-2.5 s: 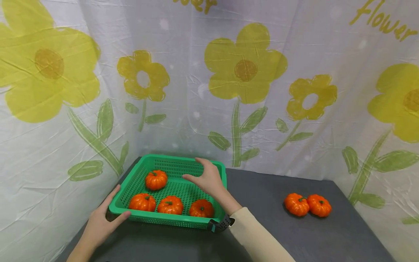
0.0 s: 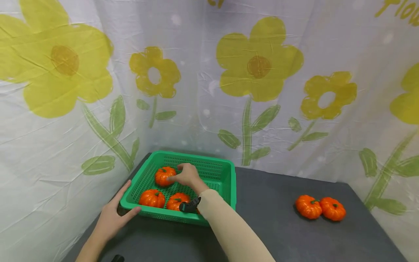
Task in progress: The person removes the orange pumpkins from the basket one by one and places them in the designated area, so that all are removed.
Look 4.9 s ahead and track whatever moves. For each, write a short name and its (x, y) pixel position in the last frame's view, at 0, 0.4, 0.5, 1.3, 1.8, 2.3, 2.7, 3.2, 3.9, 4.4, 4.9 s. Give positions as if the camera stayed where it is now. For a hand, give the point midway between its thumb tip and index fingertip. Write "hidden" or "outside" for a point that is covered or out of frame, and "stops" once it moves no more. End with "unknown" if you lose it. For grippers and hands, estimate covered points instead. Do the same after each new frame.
small orange pumpkin: (166, 177) (166, 176) (166, 177) (166, 176) (169, 172) (166, 167) (166, 170) (175, 175) (191, 182) (210, 182) (225, 185)
right hand: (169, 172) (166, 174) (165, 174) (166, 174) (168, 171) (166, 166) (167, 168) (177, 173) (193, 180) (211, 181) (226, 185)

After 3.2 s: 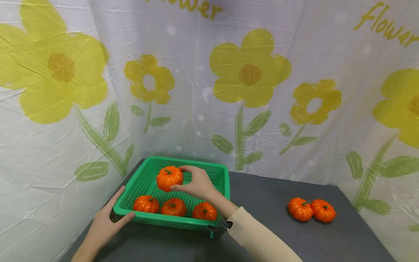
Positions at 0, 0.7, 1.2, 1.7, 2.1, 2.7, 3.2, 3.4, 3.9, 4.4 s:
small orange pumpkin: (170, 178) (186, 185) (204, 185) (219, 187) (228, 191) (242, 196) (257, 199) (263, 201) (272, 206) (277, 210)
right hand: (171, 177) (187, 184) (205, 184) (220, 188) (229, 192) (242, 197) (258, 200) (263, 202) (274, 208) (278, 211)

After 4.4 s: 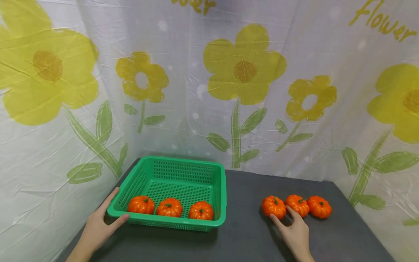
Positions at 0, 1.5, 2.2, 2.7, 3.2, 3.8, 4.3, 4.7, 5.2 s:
right hand: (274, 209) (275, 208) (278, 206) (269, 201) (253, 194) (228, 188) (210, 190) (199, 187) (189, 195)

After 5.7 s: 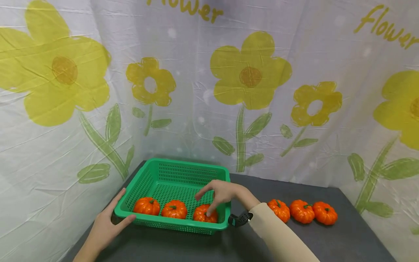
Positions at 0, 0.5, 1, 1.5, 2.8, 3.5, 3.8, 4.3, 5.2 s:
small orange pumpkin: (206, 215) (206, 215) (205, 215) (202, 213) (198, 197) (202, 194) (205, 195) (210, 196) (244, 198)
right hand: (197, 206) (200, 211) (202, 215) (200, 212) (196, 195) (200, 192) (203, 193) (209, 194) (243, 198)

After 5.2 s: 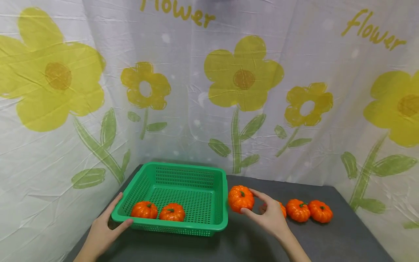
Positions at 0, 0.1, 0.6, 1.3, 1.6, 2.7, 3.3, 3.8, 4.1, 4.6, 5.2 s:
small orange pumpkin: (240, 199) (245, 199) (266, 205) (297, 212) (309, 215) (340, 223) (344, 228) (338, 233) (335, 233) stops
right hand: (240, 199) (244, 199) (266, 203) (296, 211) (310, 216) (342, 227) (347, 231) (339, 235) stops

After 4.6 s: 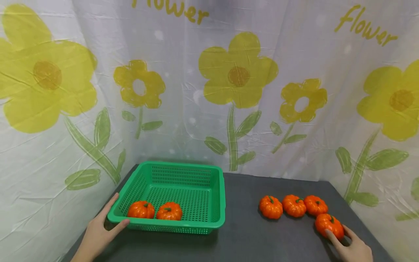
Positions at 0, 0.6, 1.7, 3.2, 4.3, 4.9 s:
right hand: (332, 229) (334, 229) (333, 219) (274, 193) (239, 185) (221, 179)

